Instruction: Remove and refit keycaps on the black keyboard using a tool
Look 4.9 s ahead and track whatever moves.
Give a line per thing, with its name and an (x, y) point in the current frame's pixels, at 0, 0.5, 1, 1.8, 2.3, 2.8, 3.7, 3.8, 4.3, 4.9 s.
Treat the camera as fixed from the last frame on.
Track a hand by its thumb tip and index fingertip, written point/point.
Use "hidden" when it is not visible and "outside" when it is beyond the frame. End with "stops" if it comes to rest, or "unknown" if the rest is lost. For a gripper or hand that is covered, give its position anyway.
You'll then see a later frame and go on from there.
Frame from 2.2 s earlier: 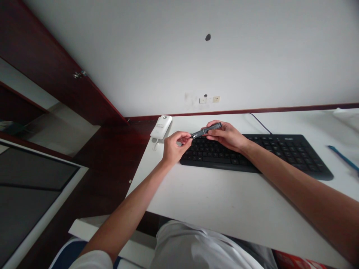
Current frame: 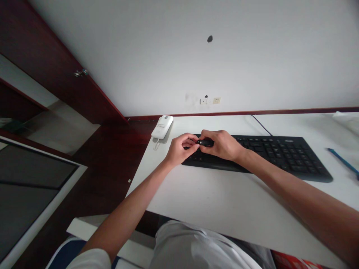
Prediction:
dark grey keycap puller tool: (207, 143) (205, 144) (206, 143) (205, 143) (206, 144) (207, 144) (209, 146) (209, 145) (202, 137) (204, 150)
left hand: (200, 145)/(198, 141) (201, 145)/(196, 133) (201, 143)/(198, 139) (199, 141)/(197, 140) (199, 143)/(196, 141) (202, 144)/(198, 139) (203, 148)/(200, 143) (205, 149)/(201, 141) (198, 143)/(197, 132) (200, 143)/(198, 134)
right hand: (202, 146)/(201, 142) (199, 145)/(201, 145) (200, 143)/(201, 144) (200, 144)/(200, 141) (200, 145)/(201, 143) (200, 144)/(201, 143) (200, 148)/(202, 146) (200, 148)/(202, 144) (201, 136)/(204, 134) (198, 138)/(197, 139)

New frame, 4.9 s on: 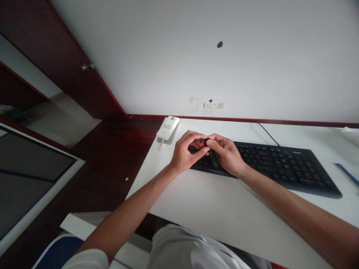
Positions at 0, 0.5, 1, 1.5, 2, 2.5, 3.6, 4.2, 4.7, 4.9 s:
dark grey keycap puller tool: (213, 155) (219, 157) (227, 161) (227, 160) (229, 160) (230, 161) (218, 150) (218, 148) (228, 152) (233, 153)
small black keycap: hidden hidden hidden hidden hidden hidden (205, 148) (205, 146) (223, 144) (228, 144)
left hand: (209, 148)/(208, 138) (206, 152)/(210, 144) (208, 159)/(213, 152) (209, 157)/(212, 153) (209, 158)/(214, 153) (208, 156)/(211, 155) (204, 150)/(205, 147) (205, 148)/(205, 145) stops
right hand: (207, 142)/(205, 143) (207, 149)/(206, 149) (212, 159)/(208, 157) (212, 158)/(208, 157) (212, 159)/(209, 157) (213, 160)/(211, 159) (207, 153)/(206, 148) (209, 151)/(210, 147) (220, 150)/(223, 145) (228, 150)/(228, 145)

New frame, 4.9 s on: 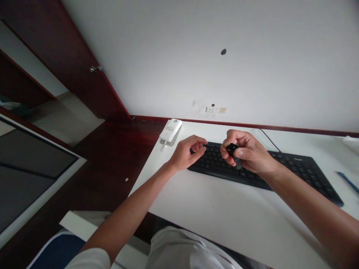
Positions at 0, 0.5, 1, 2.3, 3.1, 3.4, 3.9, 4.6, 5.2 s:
dark grey keycap puller tool: (235, 156) (231, 162) (231, 166) (224, 165) (222, 164) (222, 164) (220, 163) (219, 141) (227, 133)
small black keycap: (231, 148) (218, 157) (214, 162) (218, 163) (219, 163) (218, 163) (217, 161) (205, 141) (202, 140)
left hand: (206, 149)/(207, 146) (212, 162)/(219, 150) (214, 164)/(217, 160) (221, 170)/(220, 162) (221, 169)/(220, 162) (221, 168)/(219, 162) (219, 167)/(217, 160) (207, 146)/(204, 140) (204, 143)/(200, 138)
right hand: (231, 153)/(231, 149) (221, 162)/(220, 158) (217, 166)/(215, 164) (223, 169)/(213, 165) (223, 169)/(214, 165) (222, 167)/(214, 163) (220, 166)/(213, 163) (223, 143)/(221, 139) (225, 137)/(226, 132)

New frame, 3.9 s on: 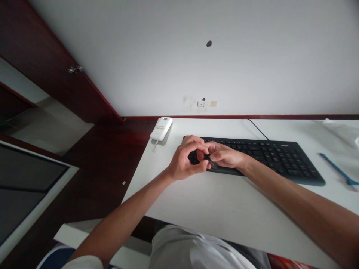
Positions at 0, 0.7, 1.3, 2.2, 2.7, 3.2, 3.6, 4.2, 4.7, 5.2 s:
dark grey keycap puller tool: (210, 158) (208, 136) (215, 127) (208, 141) (205, 144) (206, 142) (205, 144) (203, 149) stops
small black keycap: (206, 157) (194, 137) (192, 137) (198, 143) (197, 142) (196, 141) hidden hidden hidden hidden
left hand: (209, 162)/(207, 156) (197, 142)/(194, 136) (194, 139)/(190, 135) (198, 143)/(195, 141) (197, 144)/(197, 140) (195, 140)/(193, 141) (186, 136)/(186, 138) (189, 141)/(190, 143) (189, 141)/(191, 143) (191, 147)/(196, 146)
right hand: (210, 161)/(203, 159) (212, 137)/(210, 134) (213, 131)/(215, 126) (200, 146)/(198, 142) (197, 148)/(195, 143) (200, 144)/(195, 140) (201, 147)/(197, 144) (206, 148)/(198, 147) stops

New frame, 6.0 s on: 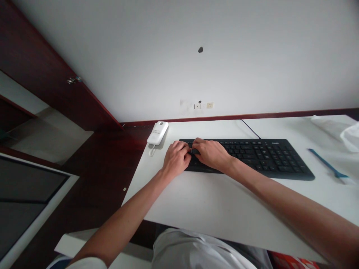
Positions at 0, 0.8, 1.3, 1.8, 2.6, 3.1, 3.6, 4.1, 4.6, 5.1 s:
dark grey keycap puller tool: (195, 152) (218, 129) (224, 137) (217, 140) (216, 142) (214, 140) (213, 142) (214, 144) (209, 134) (202, 137)
left hand: (187, 153)/(192, 152) (192, 153)/(196, 151) (209, 143)/(210, 136) (211, 150)/(209, 148) (216, 151)/(217, 140) (213, 147)/(214, 138) (208, 146)/(213, 144) (211, 146)/(214, 145) (208, 140)/(208, 135) (207, 141)/(203, 131)
right hand: (198, 152)/(195, 151) (216, 121)/(213, 131) (229, 131)/(223, 135) (219, 138)/(217, 139) (214, 146)/(213, 146) (216, 146)/(217, 146) (227, 133)/(224, 131) (228, 133)/(218, 138) (211, 151)/(213, 144) (210, 152)/(209, 147)

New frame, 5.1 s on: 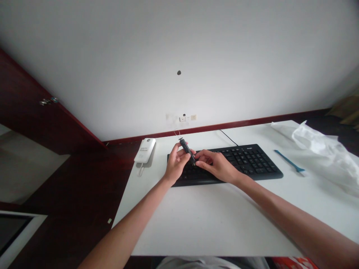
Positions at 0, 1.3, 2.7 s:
dark grey keycap puller tool: (187, 151) (220, 142) (207, 146)
black keyboard: (222, 166) (235, 169) (244, 173)
left hand: (192, 154)/(188, 145) (190, 153)/(191, 154) (184, 154)/(189, 154)
right hand: (196, 164)/(195, 159) (224, 145)/(226, 144) (214, 141)/(211, 140)

